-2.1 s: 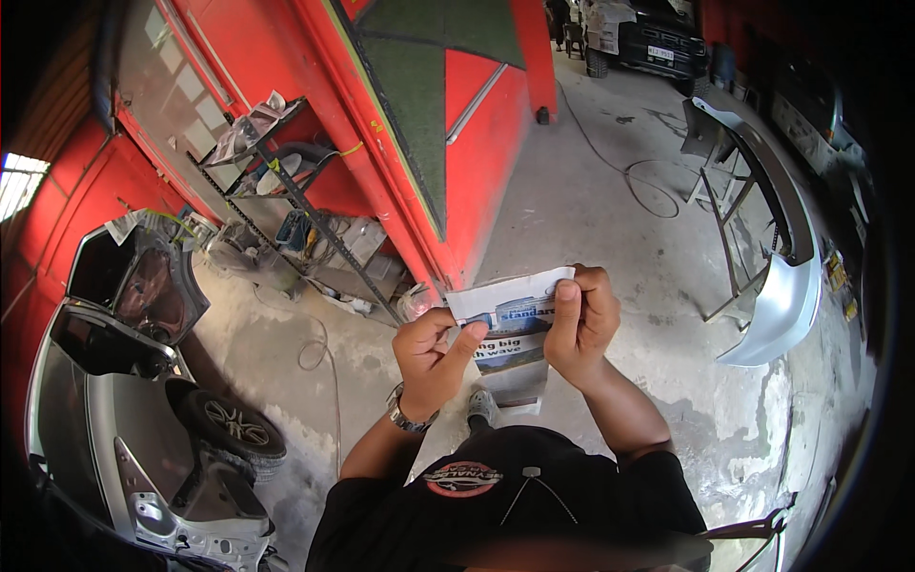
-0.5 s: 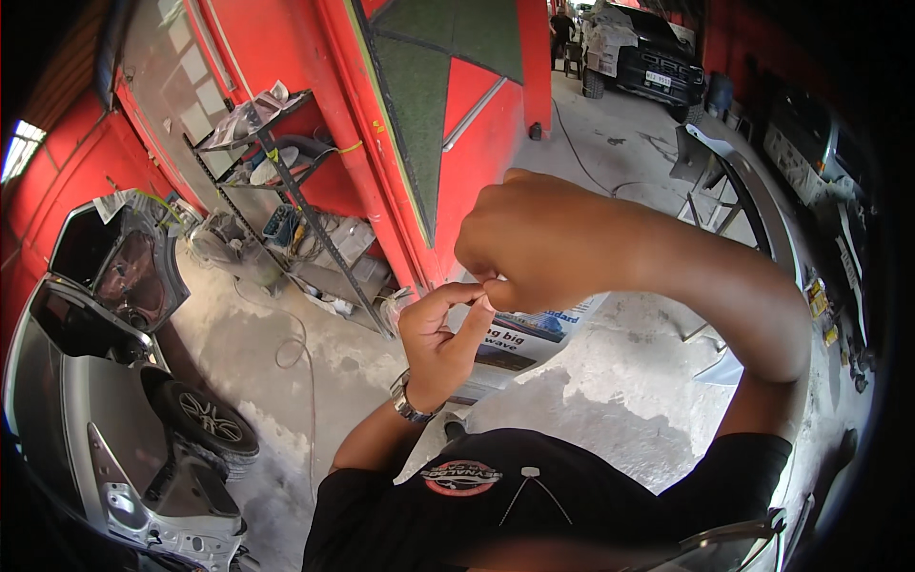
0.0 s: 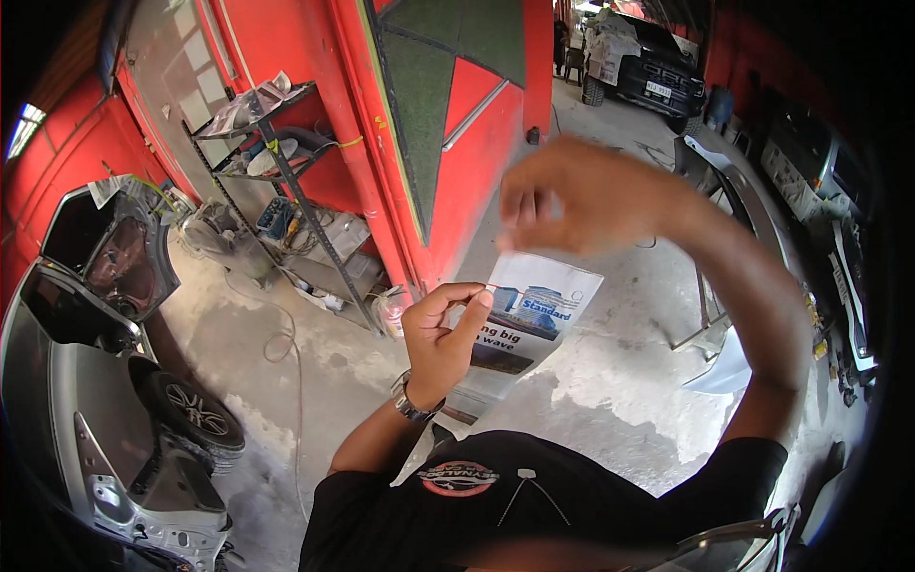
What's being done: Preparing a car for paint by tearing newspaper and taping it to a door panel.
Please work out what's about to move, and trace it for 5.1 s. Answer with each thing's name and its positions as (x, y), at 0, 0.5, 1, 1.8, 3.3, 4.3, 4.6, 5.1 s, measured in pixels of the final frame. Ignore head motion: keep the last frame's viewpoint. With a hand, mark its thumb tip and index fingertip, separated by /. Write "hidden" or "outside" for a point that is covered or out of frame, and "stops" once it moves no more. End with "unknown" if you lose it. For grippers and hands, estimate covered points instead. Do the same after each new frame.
long newspaper strip: (518, 332) (514, 331) (524, 312) (514, 284) (517, 286) (522, 277) (524, 282) (516, 287)
left hand: (487, 301)/(486, 291) (482, 286)/(479, 278) (482, 296)/(477, 288) (468, 298)/(464, 289) (482, 313)/(473, 289) (465, 245)/(469, 254) (470, 253)/(469, 264) (469, 261)/(467, 266)
right hand: (522, 237)/(537, 228) (512, 247)/(516, 236) (519, 190)/(534, 179) (488, 135)/(516, 125) (525, 112)/(559, 99) (516, 105)/(553, 92) (526, 106)/(561, 90) (519, 104)/(540, 90)

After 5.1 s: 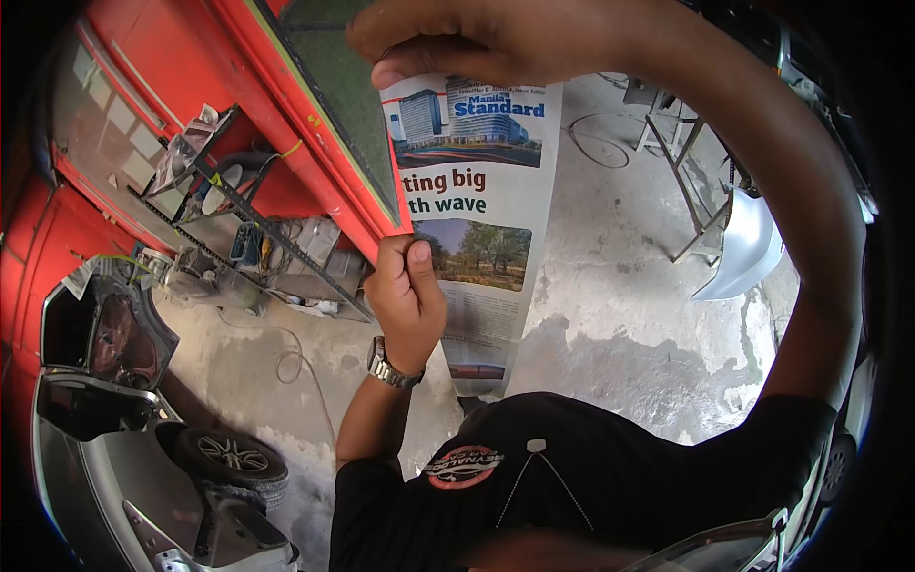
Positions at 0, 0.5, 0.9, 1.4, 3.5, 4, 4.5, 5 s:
long newspaper strip: (473, 260) (473, 267) (478, 280) (485, 267) (537, 174) (541, 150) (531, 155) (520, 161)
left hand: (422, 243)/(423, 247) (421, 251)/(424, 259) (421, 275)/(424, 284) (440, 289)/(441, 291) (462, 325)/(462, 326) (457, 364)/(457, 366) (445, 352)/(444, 353) (570, 294)/(561, 265)
right hand: (406, 62)/(426, 38) (408, 71)/(444, 47) (421, 72)/(468, 53) (445, 64)/(473, 54) unknown

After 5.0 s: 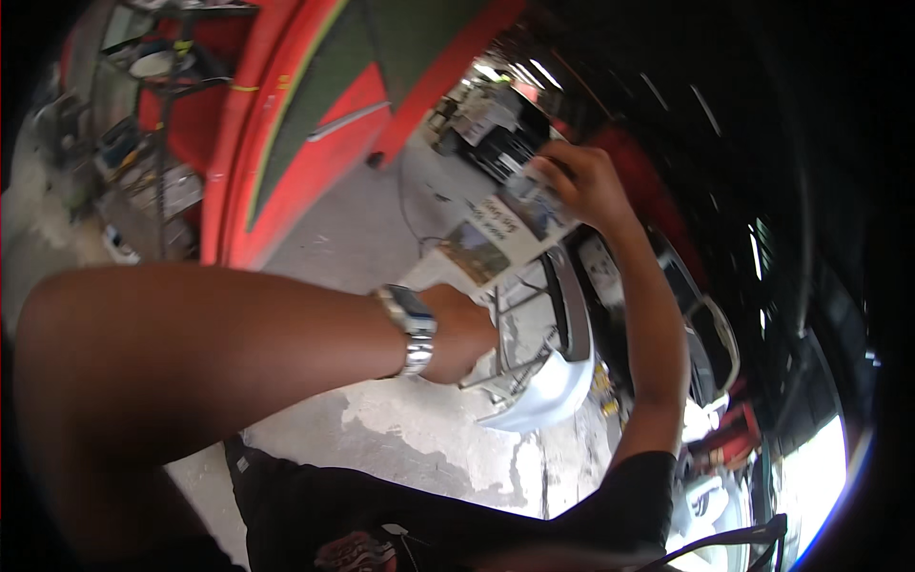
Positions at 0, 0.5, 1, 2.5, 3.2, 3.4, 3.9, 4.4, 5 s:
long newspaper strip: (479, 249) (416, 254) (272, 204) (175, 156) (173, 162) (157, 179) (136, 211) (121, 242) (106, 274)
left hand: (465, 364)/(461, 340) (381, 228)/(378, 221) (254, 184)/(256, 179) (148, 171)/(147, 164) (160, 173)/(158, 164) (146, 192)/(143, 179) (124, 226)/(120, 215) (101, 264)/(96, 255) (81, 298)/(76, 292)
right hand: (541, 164)/(545, 163) (490, 144)/(492, 148) (284, 154)/(276, 136) (216, 92)/(213, 86) (177, 148)/(169, 137) (159, 165)/(151, 153) (140, 187)/(132, 175) (145, 189)/(134, 181) (171, 162)/(166, 148)

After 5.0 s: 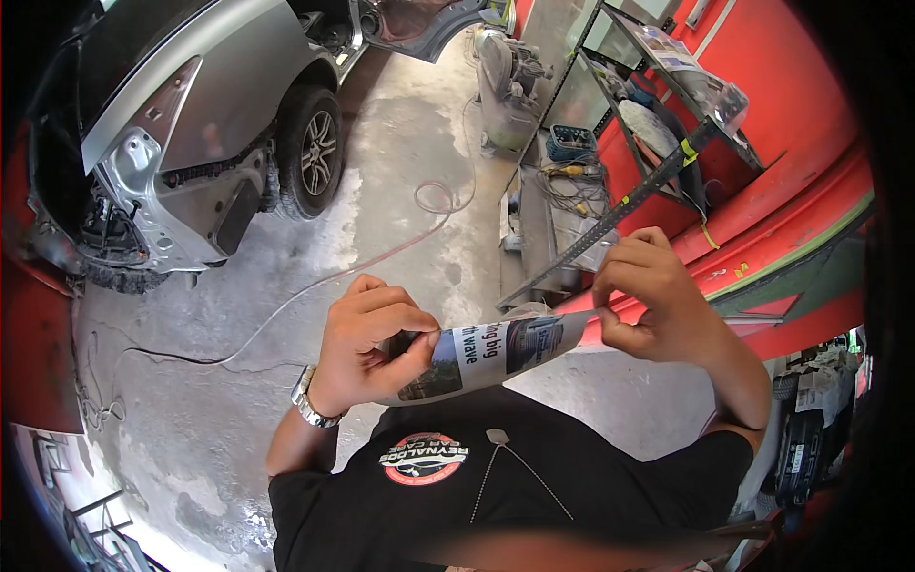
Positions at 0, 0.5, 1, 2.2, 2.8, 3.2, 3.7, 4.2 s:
long newspaper strip: (472, 357) (491, 350) (509, 353) (552, 306) (590, 282) (587, 271) (593, 263) (592, 275)
left hand: (430, 340)/(430, 336) (475, 314)/(475, 310) (483, 311)/(485, 310) (455, 322)/(457, 318) (433, 323)/(434, 322) (406, 325)/(405, 324) (383, 320)/(381, 319) (386, 292)/(385, 290)
right hand: (607, 316)/(614, 305) (532, 315)/(528, 291) (528, 309)/(526, 300) (638, 233)/(646, 230) (706, 181)/(721, 179) (727, 176)/(743, 178) (738, 179)/(752, 182) (687, 209)/(698, 203)

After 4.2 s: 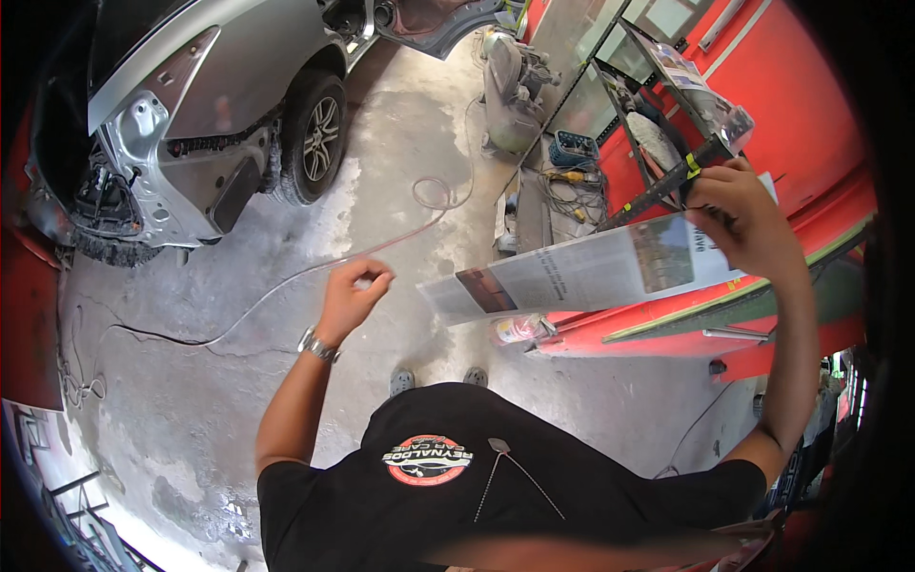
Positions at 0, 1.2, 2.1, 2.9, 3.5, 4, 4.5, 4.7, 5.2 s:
long newspaper strip: (600, 272) (507, 308) (617, 315) (638, 318) (606, 323) (593, 322) (567, 319) (562, 334) (530, 368)
left hand: (390, 277)/(389, 275) (499, 272)/(495, 268) (540, 333)/(532, 331) (514, 348)/(515, 337) (469, 344)/(470, 342) (446, 339)/(448, 337) (494, 313)/(503, 289) (548, 320)/(556, 296) (547, 332)/(540, 326)
right hand: (695, 216)/(705, 211) (516, 282)/(523, 276) (651, 305)/(650, 300) (695, 305)/(696, 302) (698, 305)/(701, 304) (689, 305)/(692, 305) (625, 321)/(626, 316) (587, 328)/(587, 321) (558, 334)/(559, 331)

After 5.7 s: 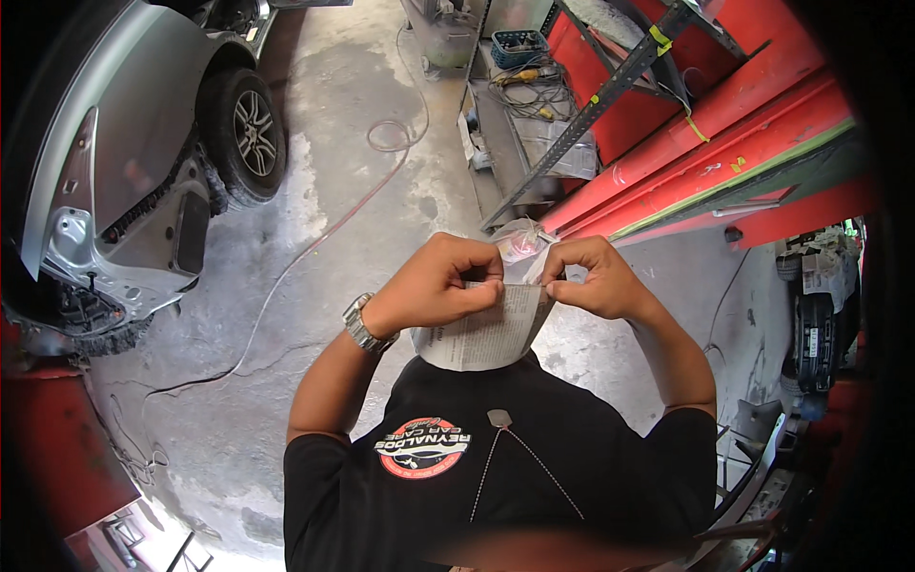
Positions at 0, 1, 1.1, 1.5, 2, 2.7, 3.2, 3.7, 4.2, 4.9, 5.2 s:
long newspaper strip: (483, 329) (468, 305) (473, 300) (492, 296) (556, 278) (621, 225) (598, 178) (501, 109) (445, 101) (372, 31) (340, 25)
left hand: (497, 289)/(483, 287) (424, 259)/(404, 260) (427, 257)/(409, 258) (504, 273)/(500, 263) (556, 249)/(550, 244) (505, 262)/(500, 265) (462, 240)/(473, 242) (424, 111)/(466, 120) (388, 84)/(373, 84) (368, 49)/(361, 43) (371, 36)/(349, 39)
right hand: (552, 291)/(551, 288) (611, 297)/(610, 296) (615, 293)/(616, 293) (574, 272)/(574, 240) (579, 249)/(577, 245) (672, 157)/(672, 158) (646, 148)/(645, 147) (553, 100)/(557, 95) (526, 119)/(528, 122) (369, 43)/outside (355, 57)/(330, 16)

